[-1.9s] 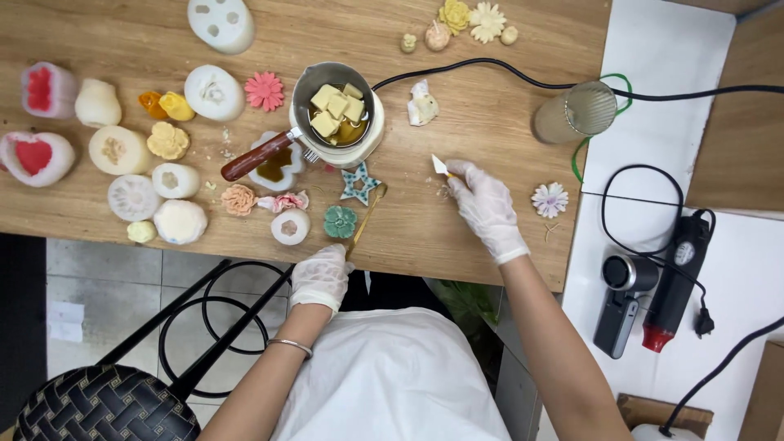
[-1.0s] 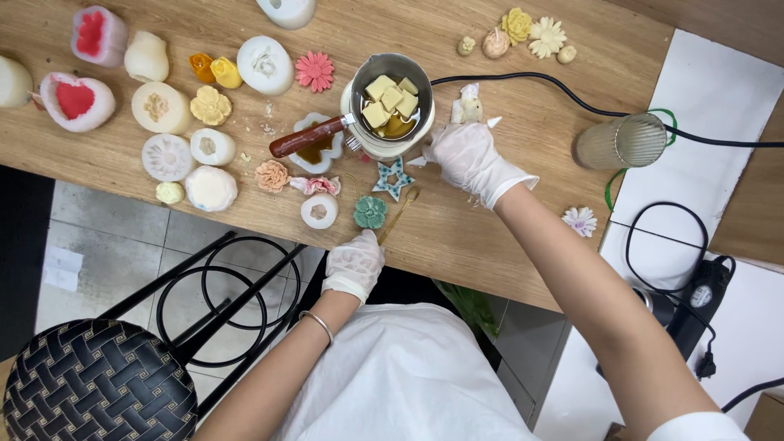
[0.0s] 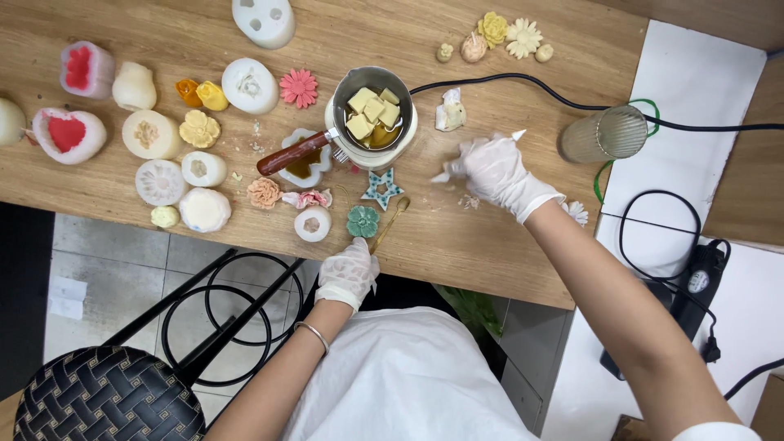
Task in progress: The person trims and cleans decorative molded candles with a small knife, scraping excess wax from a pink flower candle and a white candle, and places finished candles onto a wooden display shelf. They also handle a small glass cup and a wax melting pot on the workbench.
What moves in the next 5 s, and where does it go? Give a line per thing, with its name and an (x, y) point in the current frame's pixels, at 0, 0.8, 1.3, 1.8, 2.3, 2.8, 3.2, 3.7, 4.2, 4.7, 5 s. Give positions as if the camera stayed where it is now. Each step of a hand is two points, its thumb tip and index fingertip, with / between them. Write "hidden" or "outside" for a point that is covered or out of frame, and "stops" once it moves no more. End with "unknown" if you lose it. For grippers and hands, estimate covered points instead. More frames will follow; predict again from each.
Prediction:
yellow-handled craft knife: (479, 156) (458, 161) (458, 172) (477, 165) (488, 138) (559, 160) (520, 116) (531, 104) (496, 124) (499, 105) (486, 110)
crumpled white tissue: (450, 111) (450, 111) (450, 111) (450, 111) (450, 111) (548, 153) (561, 169) stops
right hand: (456, 176)/(455, 174) (432, 172)/(443, 168) (431, 190)/(440, 182) (452, 189)/(454, 185) (464, 144)/(472, 128) (527, 158)/(557, 143) (517, 108)/(518, 103) (502, 109)/(499, 103) (474, 134)/(470, 130) (476, 114)/(470, 112) (465, 126)/(459, 124)

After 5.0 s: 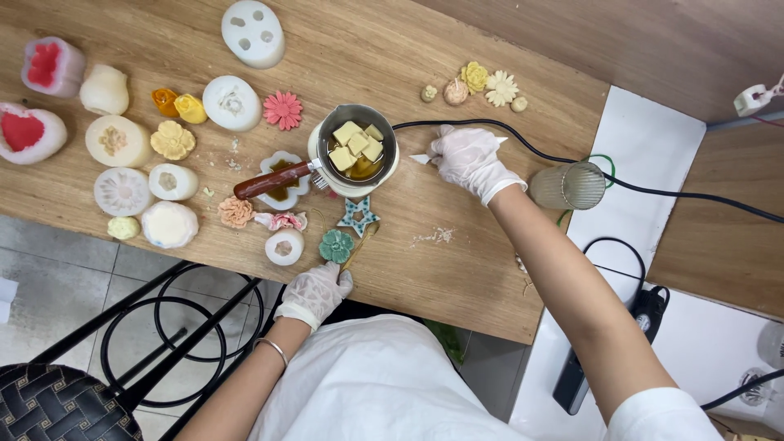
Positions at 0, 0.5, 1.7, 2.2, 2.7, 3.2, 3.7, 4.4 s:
yellow-handled craft knife: (459, 148) (466, 200) (481, 154) (471, 123) (449, 126) (467, 199) (491, 258) (505, 318)
ribbed glass cup: (568, 186) (568, 186) (568, 186) (568, 186) (568, 186) (568, 186) (568, 186) (610, 194)
left hand: (346, 275)/(334, 274) (346, 274)/(334, 276) (343, 276)/(332, 275) (337, 281)/(331, 279) (334, 280)/(325, 279) (332, 284)/(337, 275) (384, 288)/(373, 282) (598, 232)/(603, 147)
right hand: (438, 161)/(433, 158) (447, 213)/(437, 208) (474, 146)/(470, 142) (443, 122)/(439, 117) (432, 138)/(425, 133) (453, 215)/(442, 212) (483, 249)/(483, 239) (493, 305)/(501, 294)

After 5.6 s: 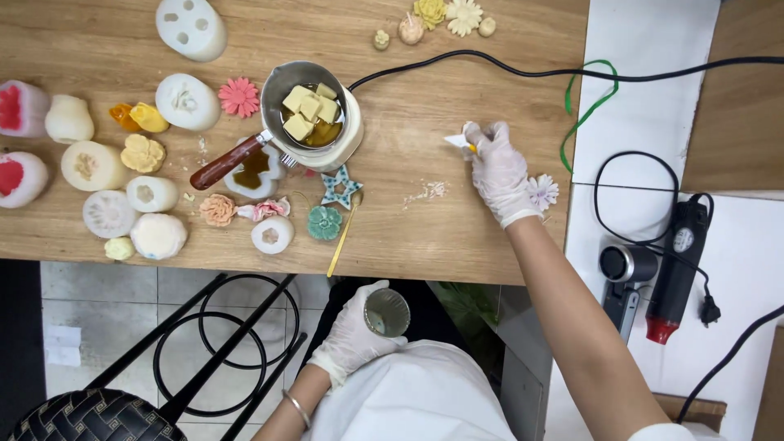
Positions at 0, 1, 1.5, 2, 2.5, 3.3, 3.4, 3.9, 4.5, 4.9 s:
yellow-handled craft knife: (478, 149) (419, 270) (418, 207) (475, 250) (458, 248) (406, 278) (396, 299) (389, 295) (382, 268) (396, 205)
crumpled white tissue: (480, 132) (408, 244) (416, 192) (468, 236) (465, 224) (402, 258) (382, 289) (375, 274) (368, 256) (395, 185)
ribbed glass cup: (386, 312) (381, 288) (373, 286) (379, 289) (384, 290) (385, 289) (380, 293) (376, 295) (358, 287) (352, 290)
left hand: (402, 342)/(381, 282) (395, 316)/(378, 272) (391, 311)/(369, 267) (395, 314)/(374, 270) (400, 313)/(381, 273) (402, 313)/(387, 282) (406, 313)/(392, 281) (401, 315)/(386, 280) (377, 310)/(356, 276) (369, 311)/(347, 273)
right hand: (473, 146)/(468, 129) (416, 263)/(399, 246) (410, 212)/(407, 197) (475, 244)/(473, 244) (466, 238)/(467, 223) (400, 272)/(394, 261) (395, 287)/(392, 283) (383, 290)/(382, 280) (367, 273)/(359, 264) (376, 207)/(382, 202)

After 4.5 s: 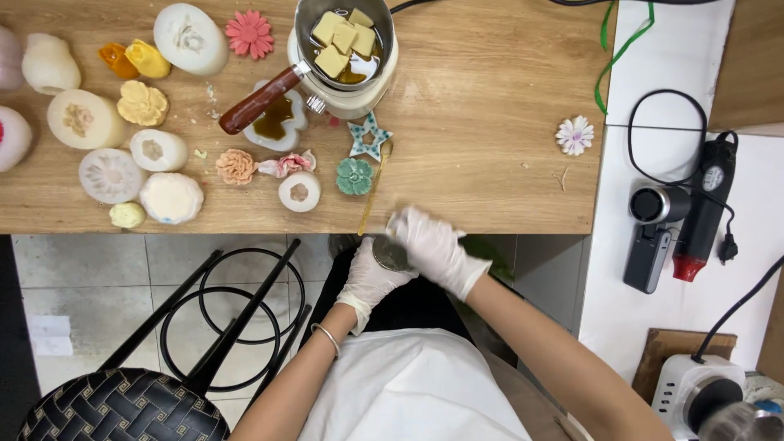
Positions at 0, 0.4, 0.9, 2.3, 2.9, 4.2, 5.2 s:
yellow-handled craft knife: (420, 228) (431, 161) (461, 177) (436, 209) (441, 231) (401, 239) (387, 203)
crumpled white tissue: (396, 223) (419, 148) (445, 185) (423, 193) (413, 221) (386, 233) (500, 154)
ribbed glass cup: (392, 252) (385, 257) (368, 257) (399, 252) (414, 253) (388, 254) (319, 333)
long gold spoon: (374, 189) (374, 189) (374, 189) (374, 189) (374, 189) (374, 189) (398, 177)
left hand: (416, 273)/(389, 242) (408, 274)/(379, 239) (387, 281)/(367, 242) (416, 275)/(394, 237) (435, 275)/(416, 243) (410, 272)/(386, 239) (349, 351)/(314, 290)
right hand: (404, 235)/(396, 225) (409, 165)/(416, 159) (442, 175)/(447, 177) (428, 205)/(422, 194) (422, 232)/(420, 213) (397, 238)/(387, 219) (375, 203)/(393, 203)

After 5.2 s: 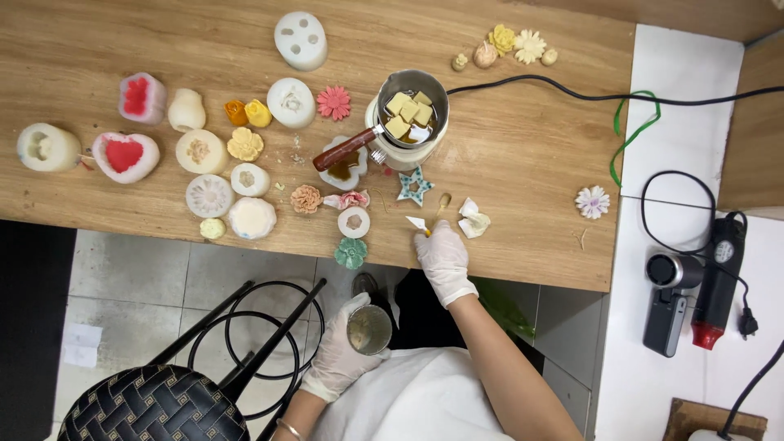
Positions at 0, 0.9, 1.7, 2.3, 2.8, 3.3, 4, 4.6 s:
yellow-handled craft knife: (429, 233) (453, 196) (541, 236) (358, 232) (384, 210) (398, 219) (437, 257) (488, 260)
ribbed glass cup: (369, 330) (347, 327) (456, 224) (447, 211) stops
long gold spoon: (441, 211) (482, 193) stops
blue and white star candle: (414, 185) (437, 180) (496, 162) stops
green flower candle: (350, 252) (350, 252) (350, 252) (346, 257) (331, 240) (329, 237) stops
small round white silicone mold: (354, 222) (354, 222) (354, 222) (349, 223) (373, 212) (382, 206) (438, 229) (468, 234)
left hand: (389, 354)/(364, 296) (379, 344)/(334, 296) (476, 249)/(447, 191) (353, 269)/(323, 225) (323, 252)/(324, 208) (362, 193)/(372, 186) (424, 207)/(433, 202) (466, 211)/(478, 207)
right hand: (419, 231)/(434, 234) (436, 197)/(459, 173) (526, 229)/(532, 209) (334, 235)/(351, 196) (354, 206)/(377, 190) (383, 200)/(385, 198) (467, 222)/(455, 222) (509, 229)/(488, 225)

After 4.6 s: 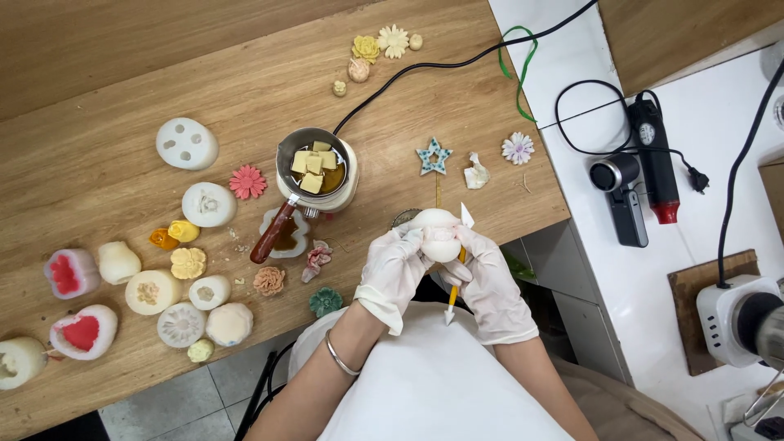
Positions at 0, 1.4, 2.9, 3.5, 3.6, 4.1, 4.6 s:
yellow-handled craft knife: (459, 263) (438, 238) (487, 229) (470, 208) (450, 215) (381, 248) (357, 253)
small round white silicone mold: (437, 235) (363, 256) (353, 229) (370, 230) (373, 231) (334, 268) (325, 268)
left hand: (417, 231)/(427, 219) (368, 259)/(367, 247) (369, 241)/(362, 233) (339, 218)/(370, 212) (342, 217)/(371, 212) (311, 250)/(327, 254) (310, 251)/(317, 258)
right hand: (463, 226)/(444, 232) (417, 228)/(418, 212) (482, 213)/(474, 203) (456, 208)/(449, 197) (433, 217)/(427, 208) (361, 263)/(358, 251) (341, 261)/(342, 254)

